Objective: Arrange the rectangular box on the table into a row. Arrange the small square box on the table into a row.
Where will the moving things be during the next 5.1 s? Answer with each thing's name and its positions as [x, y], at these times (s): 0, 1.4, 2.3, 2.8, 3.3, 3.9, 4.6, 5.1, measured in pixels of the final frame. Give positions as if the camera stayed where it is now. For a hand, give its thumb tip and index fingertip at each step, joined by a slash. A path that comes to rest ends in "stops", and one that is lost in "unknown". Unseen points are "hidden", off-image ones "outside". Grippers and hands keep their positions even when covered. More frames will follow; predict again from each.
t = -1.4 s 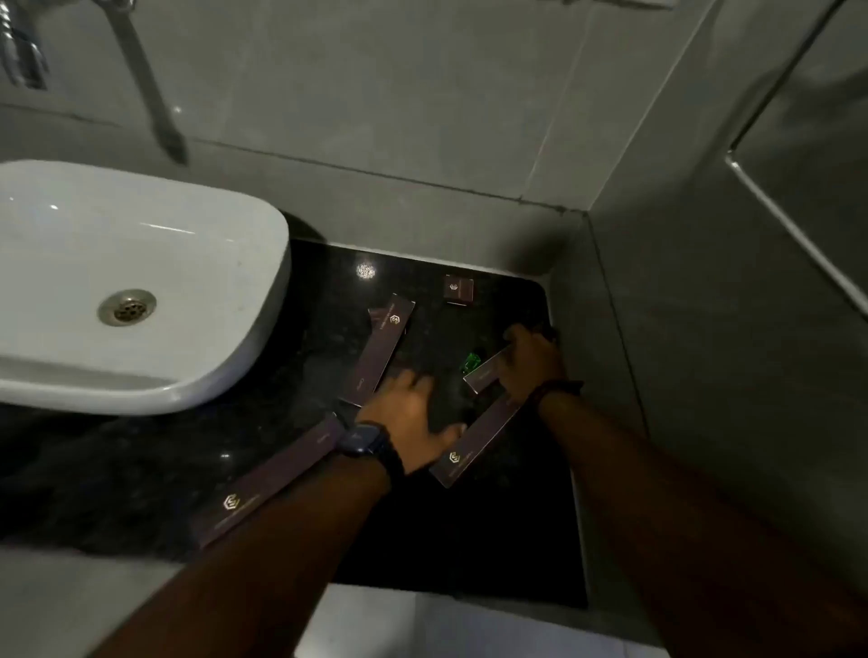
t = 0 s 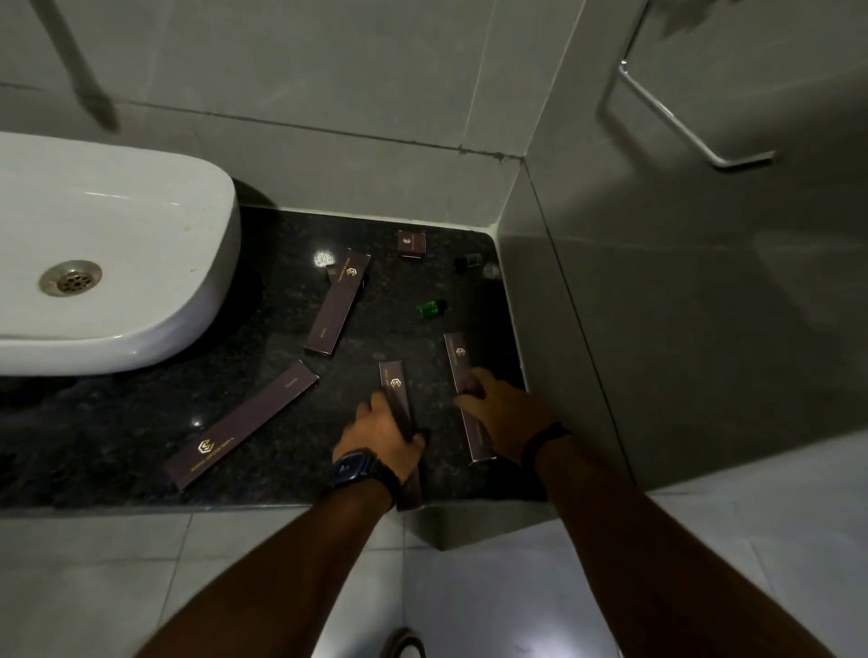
wide long brown box: [241, 425] [245, 423] [254, 407] stops
wide long brown box: [338, 301] [331, 304] [330, 392] hidden hidden hidden [332, 406] [332, 406]
narrow long brown box: [400, 431] hidden [411, 399] stops
small yellowish bottle with dark cap: [468, 262] [468, 262] [468, 262] [468, 262] [476, 270] [469, 292] [466, 272] hidden
left hand: [428, 434]/[388, 402] [261, 437]/[236, 390] [281, 409]/[232, 394] [407, 320]/[390, 302] [435, 296]/[434, 293] [430, 293]/[426, 287] [388, 271]/[368, 250] [340, 283]/[355, 262]
right hand: [473, 424]/[459, 390] [299, 321]/[350, 292] [292, 425]/[345, 384] [449, 284]/[471, 276] [465, 266]/[466, 262] [453, 291]/[457, 288] [453, 267]/[462, 250] [419, 262]/[396, 239]

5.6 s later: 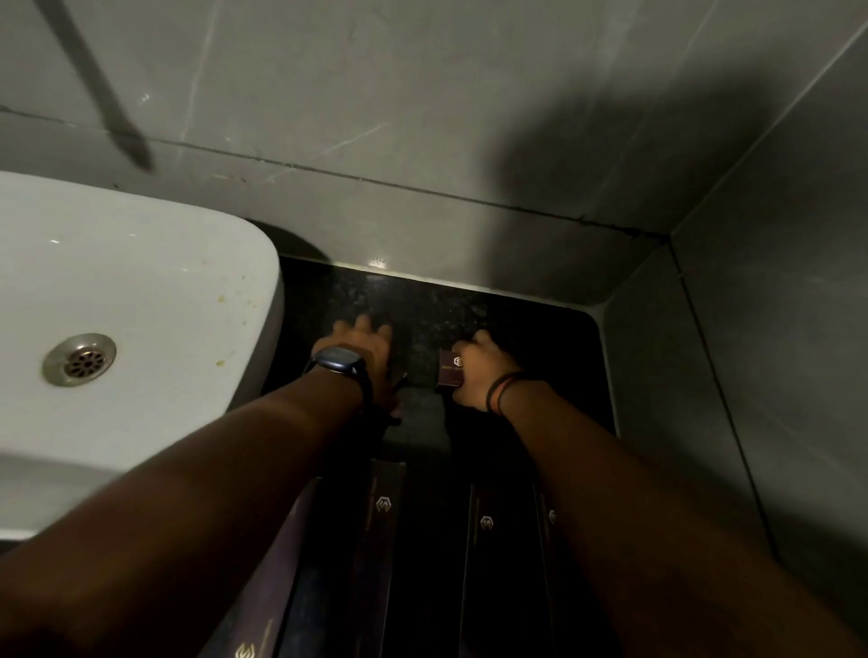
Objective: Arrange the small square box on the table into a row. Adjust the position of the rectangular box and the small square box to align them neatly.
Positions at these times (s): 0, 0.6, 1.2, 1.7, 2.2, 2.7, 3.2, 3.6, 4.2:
wide long brown box: [270, 586] [270, 586] [270, 586] [278, 565] [287, 569] [297, 571] [265, 618] [271, 594] [297, 594]
wide long brown box: [374, 567] [374, 567] [374, 567] [373, 559] [385, 580] [393, 590] [395, 587] [390, 592] [386, 597]
small square brown box: [384, 379] [368, 389] [350, 401] [340, 411] stops
small square brown box: [453, 368] [417, 396] [409, 414] [409, 427] stops
left hand: [398, 414]/[385, 338] [369, 410]/[363, 374] [367, 437]/[345, 387] [302, 607]/[248, 541] [313, 610]/[270, 546] [310, 614]/[301, 541] [272, 612]/[198, 565] [327, 599]/[217, 546] [329, 631]/[278, 566]
right hand: [452, 399]/[453, 368] [415, 425]/[421, 386] [382, 432]/[414, 395] [341, 579]/[404, 502] [344, 622]/[409, 537] [354, 619]/[417, 548] [356, 610]/[420, 538] [355, 620]/[416, 539] [347, 623]/[407, 544]

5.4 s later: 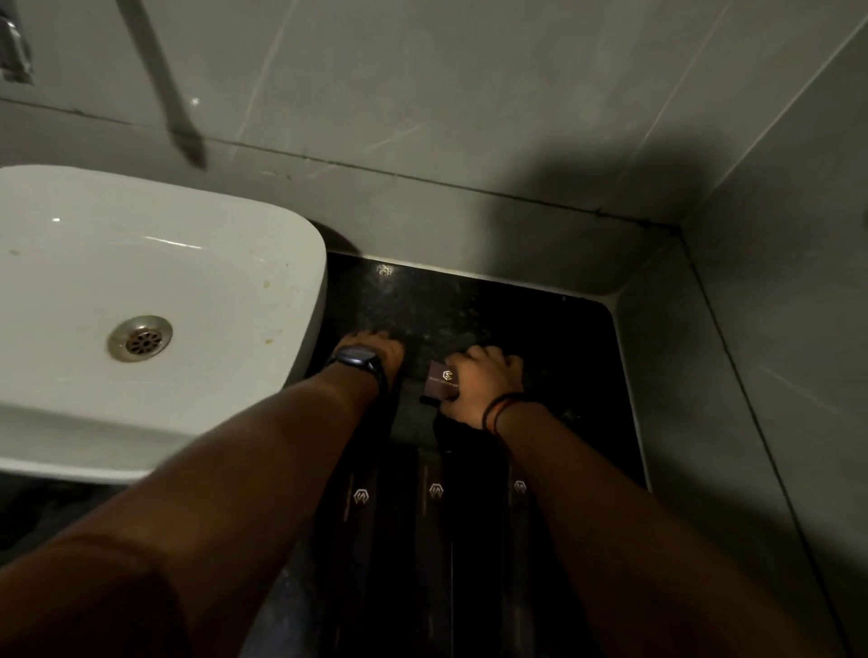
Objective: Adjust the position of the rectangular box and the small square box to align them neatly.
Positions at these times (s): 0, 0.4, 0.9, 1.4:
narrow long brown box: [519, 554] [519, 554] [530, 572] [540, 578]
narrow long brown box: hidden hidden [603, 563] [613, 582]
small square brown box: [443, 380] [443, 387] [453, 404] [453, 404]
left hand: [398, 386]/[396, 349] [401, 399]/[390, 340] [547, 529]/[509, 510] [559, 577]/[534, 568]
right hand: [439, 408]/[447, 366] [438, 406]/[450, 354] [565, 513]/[603, 488] [573, 593]/[611, 550]

